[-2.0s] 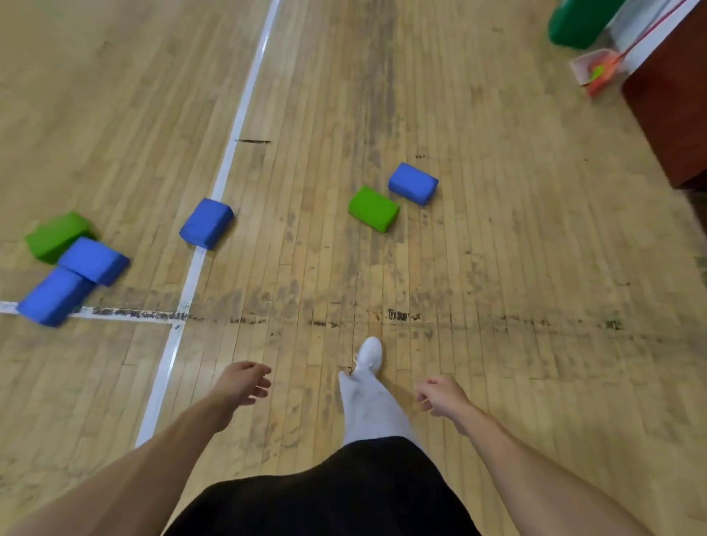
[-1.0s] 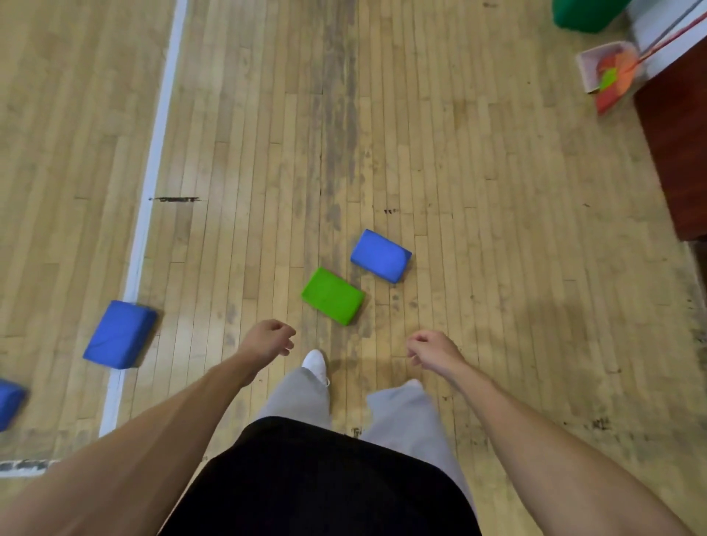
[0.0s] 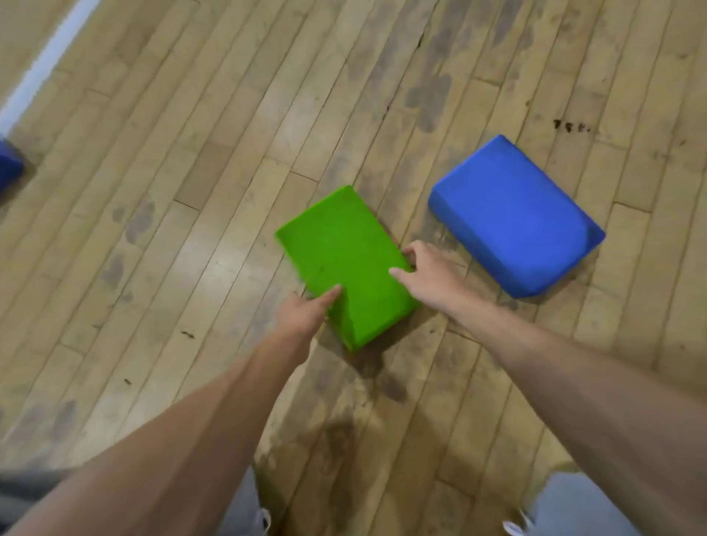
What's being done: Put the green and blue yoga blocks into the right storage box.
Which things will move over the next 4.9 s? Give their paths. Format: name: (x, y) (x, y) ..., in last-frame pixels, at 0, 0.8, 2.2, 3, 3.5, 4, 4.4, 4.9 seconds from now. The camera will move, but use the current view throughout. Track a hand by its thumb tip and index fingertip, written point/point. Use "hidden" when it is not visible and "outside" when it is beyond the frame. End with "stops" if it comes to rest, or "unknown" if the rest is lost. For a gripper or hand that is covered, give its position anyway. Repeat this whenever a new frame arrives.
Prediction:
green yoga block: (347, 263) (397, 221) hidden hidden hidden hidden hidden hidden
left hand: (345, 286)/(314, 292) (419, 236)/(347, 216) unknown
right hand: (388, 271)/(401, 255) (518, 227)/(586, 210) unknown

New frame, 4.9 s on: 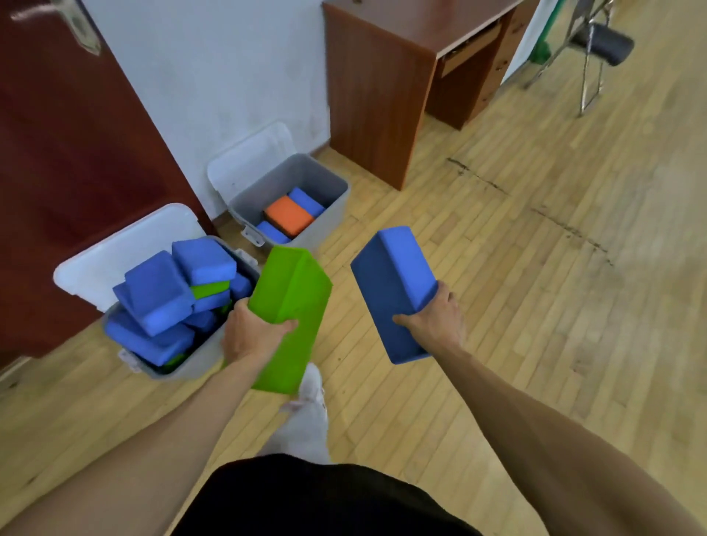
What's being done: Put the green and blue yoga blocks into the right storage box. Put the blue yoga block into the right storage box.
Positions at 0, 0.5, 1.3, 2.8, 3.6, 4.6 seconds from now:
green yoga block: (287, 315) (275, 137) (289, 145) (309, 128) hidden hidden
blue yoga block: (395, 292) (349, 134) (317, 139) (329, 118) hidden hidden
left hand: (298, 318)/(256, 305) (285, 158)/(253, 156) (289, 158)/(271, 167) (320, 224)/(325, 225) outside outside
right hand: (394, 316)/(434, 284) (350, 162)/(380, 146) (323, 158)/(333, 146) (340, 165)/(343, 170) (358, 522)/(364, 523) unknown

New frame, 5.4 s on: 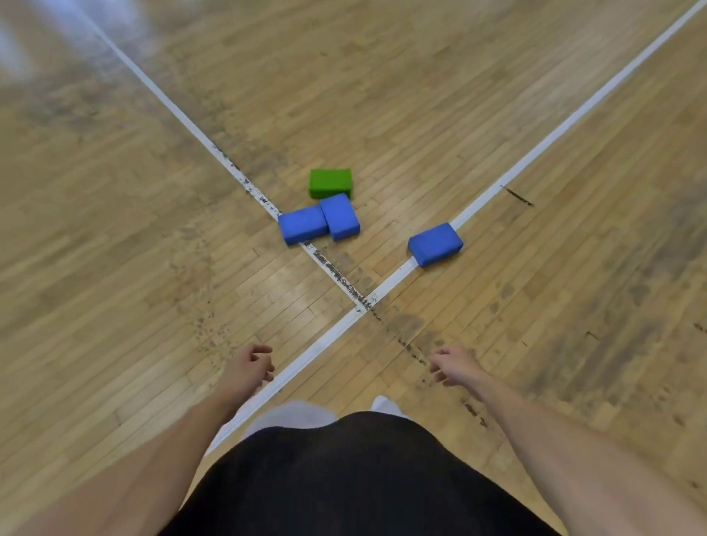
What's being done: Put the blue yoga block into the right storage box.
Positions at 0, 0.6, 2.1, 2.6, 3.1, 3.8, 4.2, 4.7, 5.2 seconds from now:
blue yoga block: (303, 224) (303, 224) (303, 229) (290, 217) (249, 160) outside outside hidden hidden
blue yoga block: (339, 216) (339, 216) (336, 219) (332, 205) (290, 111) (109, 413) outside hidden hidden
left hand: (264, 360)/(271, 354) (258, 188)/(265, 191) (308, 228)/(302, 215) (300, 212)/(285, 204) (253, 141)/(223, 148) (134, 531)/outside outside unknown
right hand: (432, 358)/(427, 363) (365, 182)/(364, 189) (337, 223)/(352, 218) (336, 214)/(346, 198) (305, 119)/(310, 95) (151, 381)/(89, 371) outside unknown

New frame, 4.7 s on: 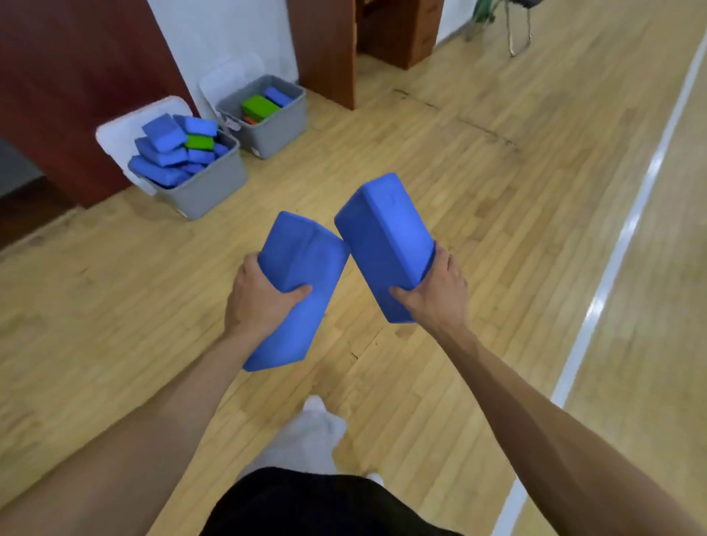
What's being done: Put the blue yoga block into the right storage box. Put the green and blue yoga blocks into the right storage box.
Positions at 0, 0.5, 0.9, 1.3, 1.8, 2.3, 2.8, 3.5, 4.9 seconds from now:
blue yoga block: (295, 287) (242, 150) (247, 77) (230, 22) (211, 9) (237, 24) (248, 95) (233, 24) hidden
blue yoga block: (387, 243) (314, 101) (309, 46) outside outside (268, 17) (269, 88) (252, 18) hidden
left hand: (311, 284)/(266, 256) (254, 135)/(219, 130) (260, 65)/(234, 57) (241, 10)/(217, 8) outside/(199, 2) (244, 22)/(229, 25) (238, 93)/(238, 101) (236, 30)/(239, 36) (348, 158)/(344, 162)
right hand: (392, 288)/(435, 243) (321, 123)/(345, 87) (312, 61)/(334, 36) outside outside (271, 20)/(280, 10) (273, 84)/(280, 83) (267, 26)/(269, 20) (250, 163)/(254, 163)

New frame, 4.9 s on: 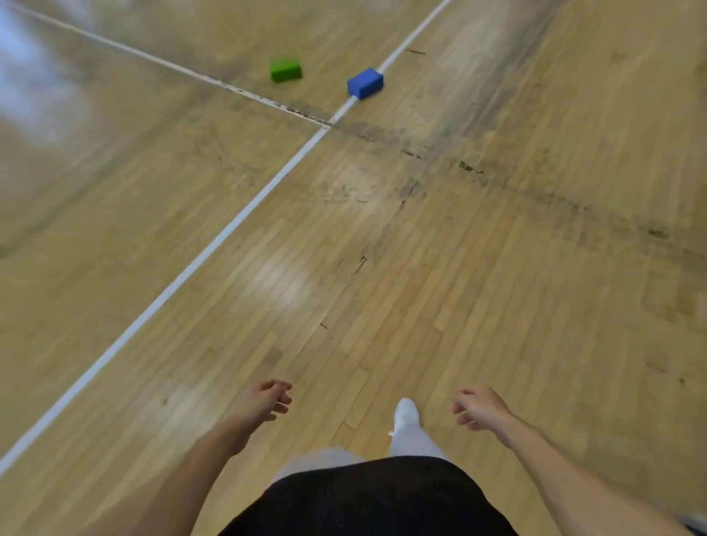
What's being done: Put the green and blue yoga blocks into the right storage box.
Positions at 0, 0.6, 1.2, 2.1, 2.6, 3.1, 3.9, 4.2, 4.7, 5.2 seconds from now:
green yoga block: (286, 70) (286, 70) (286, 70) (286, 70) (286, 70) (286, 70) (287, 70) (293, 75) (323, 57) (341, 67)
left hand: (280, 383)/(290, 388) (208, 195)/(219, 199) (204, 85)/(211, 92) outside outside (263, 2)/(265, 7) (288, 67)/(284, 57) (293, 67)/(289, 64) (322, 55)/(324, 45) (339, 67)/(338, 59)
right hand: (456, 399)/(451, 405) (323, 189)/(323, 195) (297, 89)/(296, 93) outside outside (280, 6)/(281, 11) (296, 71)/(301, 73) (296, 72)/(298, 78) (328, 67)/(327, 68) (355, 73)/(355, 88)

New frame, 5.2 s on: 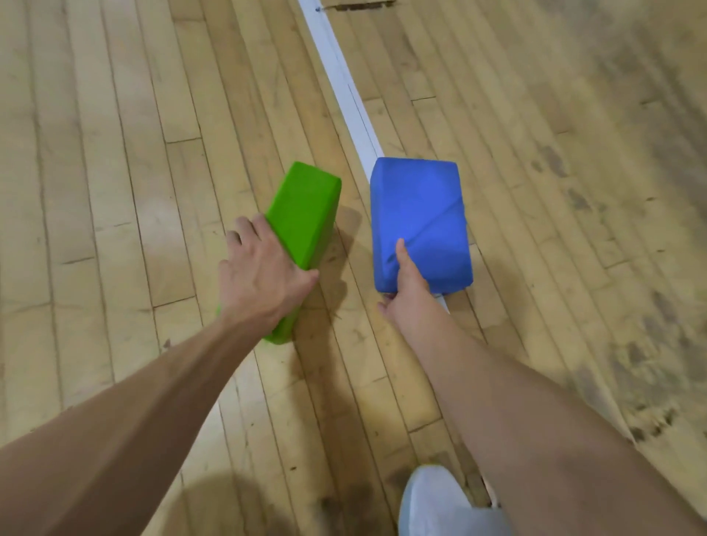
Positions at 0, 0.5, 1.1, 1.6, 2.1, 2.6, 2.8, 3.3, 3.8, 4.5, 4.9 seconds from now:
green yoga block: (296, 243) (170, 259) hidden hidden hidden hidden hidden hidden hidden hidden hidden
blue yoga block: (421, 225) (384, 254) hidden hidden hidden hidden hidden hidden hidden hidden hidden
left hand: (318, 267)/(263, 223) (198, 271)/(105, 225) unknown
right hand: (393, 233)/(400, 270) (376, 260)/(444, 299) unknown

